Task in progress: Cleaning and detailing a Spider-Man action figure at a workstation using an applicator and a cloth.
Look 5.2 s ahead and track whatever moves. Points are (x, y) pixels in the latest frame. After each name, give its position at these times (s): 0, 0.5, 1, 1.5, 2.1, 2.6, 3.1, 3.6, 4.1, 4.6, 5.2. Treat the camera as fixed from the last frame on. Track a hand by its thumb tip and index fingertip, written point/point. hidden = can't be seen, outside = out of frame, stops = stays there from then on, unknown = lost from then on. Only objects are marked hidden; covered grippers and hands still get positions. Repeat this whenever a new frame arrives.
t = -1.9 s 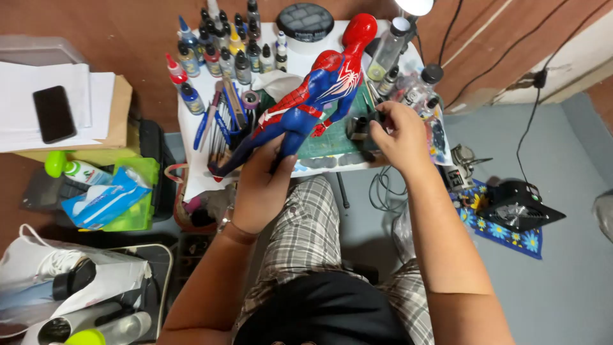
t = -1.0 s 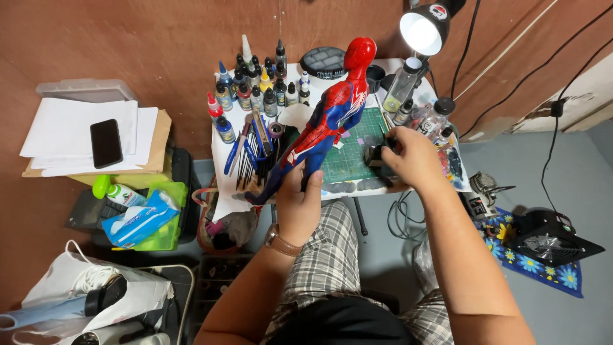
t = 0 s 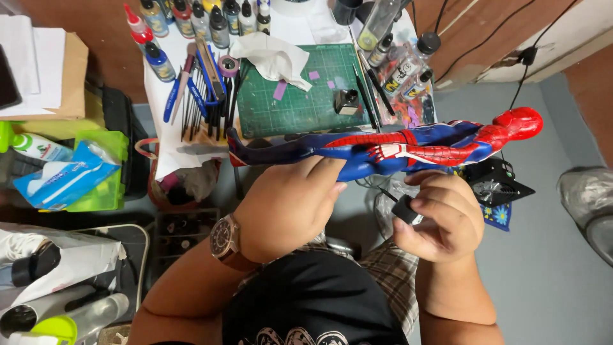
Spider-Man action figure: (402, 150) (406, 146) (406, 147) (406, 149) (411, 155) stops
black bottle cap with applicator brush: (406, 210) (399, 196) (398, 193) (397, 194) (397, 197) (401, 198) (401, 198) (401, 197) (402, 197) (407, 201) (408, 205)
left hand: (334, 185)/(341, 156) (342, 189)/(346, 163) (342, 188)/(346, 166) (343, 188)/(344, 170) (345, 193)/(344, 176) (345, 193)/(348, 168) (346, 194)/(345, 175) (346, 194)/(351, 167) (349, 192)/(351, 171) (346, 192)/(352, 165) (347, 193)/(350, 172)
right hand: (391, 220)/(415, 204) (393, 200)/(418, 193) (390, 198)/(414, 191) (390, 198)/(414, 193) (388, 202)/(410, 194) (393, 204)/(416, 197) (393, 201)/(414, 195) (393, 201)/(414, 195) (393, 200)/(415, 195) (398, 205)/(424, 200) (398, 208)/(427, 206)

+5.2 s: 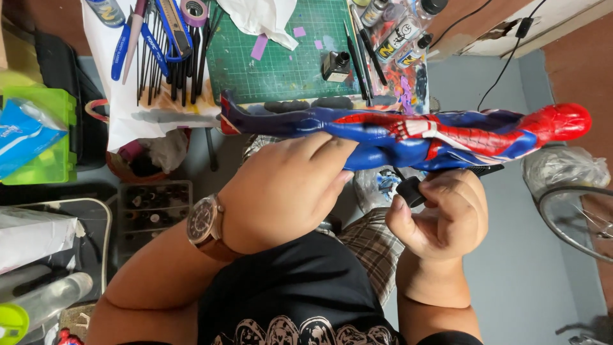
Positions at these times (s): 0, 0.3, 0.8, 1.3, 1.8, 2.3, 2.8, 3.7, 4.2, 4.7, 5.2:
Spider-Man action figure: (424, 137) (428, 145) (421, 137) (421, 134) (425, 135) (425, 136) (425, 137) (425, 145) (414, 139) (420, 150) (424, 157)
black bottle cap with applicator brush: (411, 192) (411, 193) (410, 191) (404, 190) (401, 188) (400, 188) (400, 188) (405, 199) (422, 226) (413, 212) (411, 195)
left hand: (346, 178)/(350, 154) (349, 181)/(357, 152) (347, 176)/(352, 151) (346, 176)/(354, 150) (346, 175)/(349, 156) (346, 174)/(348, 155) (346, 175)/(353, 152) (344, 180)/(358, 147) (340, 175)/(354, 148) (343, 182)/(345, 164) (344, 186)/(345, 169)
right hand: (399, 195)/(432, 194) (400, 196)/(432, 194) (399, 193)/(427, 190) (393, 193)/(421, 189) (390, 192)/(418, 190) (389, 193)/(415, 189) (389, 194)/(416, 188) (394, 203)/(425, 201) (406, 231)/(441, 228) (401, 217)/(432, 213) (398, 200)/(428, 196)

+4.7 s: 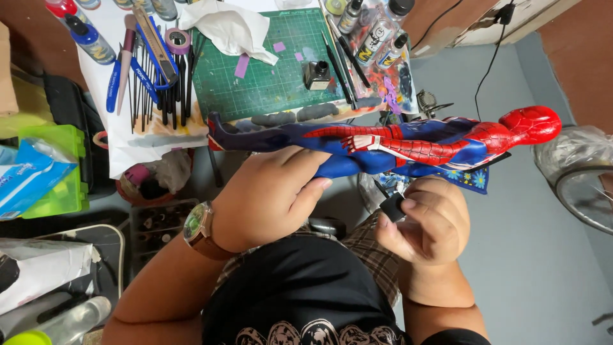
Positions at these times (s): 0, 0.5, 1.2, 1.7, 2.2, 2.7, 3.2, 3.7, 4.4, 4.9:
Spider-Man action figure: (393, 146) (397, 152) (396, 150) (397, 151) (373, 123) (362, 108) (351, 96) (344, 72) (342, 72) (327, 83)
black bottle cap with applicator brush: (394, 207) (391, 191) (389, 189) (388, 190) (405, 205) (423, 207) (427, 208) (433, 203) stops
left hand: (323, 184)/(324, 166) (324, 188)/(324, 171) (326, 186)/(319, 173) (326, 186)/(324, 170) (318, 168)/(323, 139) (315, 153)/(315, 119) (309, 149)/(303, 124) (317, 144)/(328, 155) (317, 149)/(336, 148) (309, 152)/(333, 135)
right hand: (383, 212)/(412, 206) (379, 196)/(407, 190) (379, 195)/(404, 187) (378, 196)/(403, 188) (395, 212)/(426, 205) (408, 213)/(436, 201) (417, 215)/(444, 201) (424, 210)/(450, 198) (421, 208)/(448, 197) (428, 207)/(454, 196)

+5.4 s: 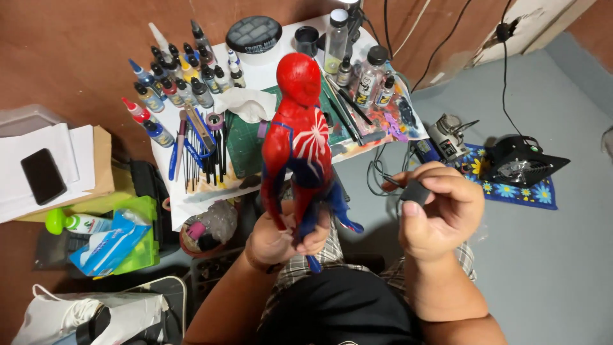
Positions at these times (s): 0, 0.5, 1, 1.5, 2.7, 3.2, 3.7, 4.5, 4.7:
Spider-Man action figure: (302, 177) (337, 194) (375, 171) (374, 162) (368, 170) stops
black bottle cap with applicator brush: (415, 194) (407, 200) (428, 234) (357, 176) (358, 177) (359, 177) (362, 177) (358, 182) (357, 181)
left hand: (295, 220)/(327, 224) (319, 231)/(346, 234) (349, 220)/(344, 211) (353, 217)/(339, 216) (355, 222)/(342, 220) (355, 222)/(342, 220) (354, 220)/(343, 218) (349, 218)/(345, 203) (350, 218)/(345, 205)
right hand: (406, 201)/(429, 187) (395, 211)/(422, 198) (422, 234)/(449, 235) (352, 181)/(364, 173) (352, 176)/(360, 171) (354, 176)/(361, 170) (358, 179)/(367, 173) (351, 186)/(360, 175) (349, 185)/(359, 175)

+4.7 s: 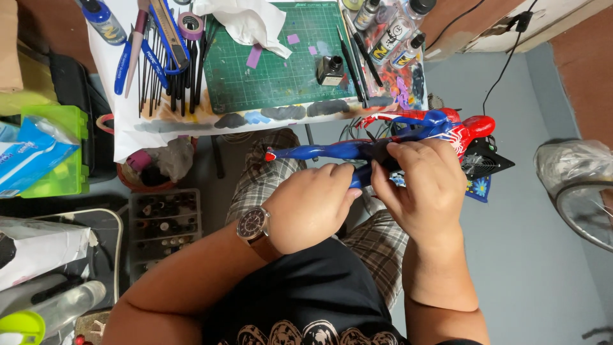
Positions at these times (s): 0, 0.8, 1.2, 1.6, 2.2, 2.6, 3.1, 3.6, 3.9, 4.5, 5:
Spider-Man action figure: (383, 144) (384, 143) (384, 143) (397, 150) (393, 155) (386, 151) (339, 106) (379, 126) (390, 134) (401, 136) (402, 138)
black bottle cap with applicator brush: (384, 154) (386, 154) (384, 154) (415, 175) (507, 235) (515, 238) (461, 192) (388, 190) (384, 181) (381, 177) (380, 176)
left hand: (351, 191)/(346, 174) (353, 191)/(347, 176) (353, 191)/(346, 177) (349, 193)/(345, 175) (347, 193)/(334, 200) (342, 191)/(333, 202) (299, 160)/(299, 131) (323, 167)/(318, 134) (334, 169)/(325, 152) (341, 172)/(330, 157) (344, 172)/(330, 161)
right hand: (372, 156)/(390, 148) (374, 153)/(390, 146) (373, 152)/(390, 147) (398, 183)/(425, 168) (495, 248)/(541, 245) (510, 249)/(544, 245) (460, 201)/(481, 190) (377, 201)/(405, 188) (377, 186)/(400, 179) (373, 181)/(394, 175) (371, 180)/(393, 173)

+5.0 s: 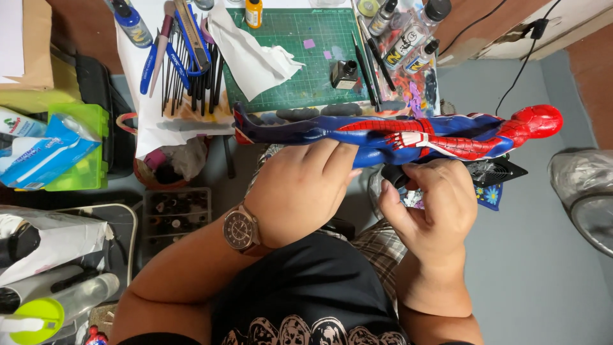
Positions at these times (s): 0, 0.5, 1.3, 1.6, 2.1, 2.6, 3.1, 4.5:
black bottle cap with applicator brush: (395, 174) (394, 175) (395, 175) (400, 176) (397, 174) (394, 173) (416, 191) (398, 177)
right hand: (386, 179)/(408, 173) (388, 180)/(406, 173) (387, 178)/(406, 174) (391, 181)/(411, 171) (390, 179)/(410, 172) (388, 177)/(406, 169) (409, 197)/(432, 189) (392, 185)/(409, 171)

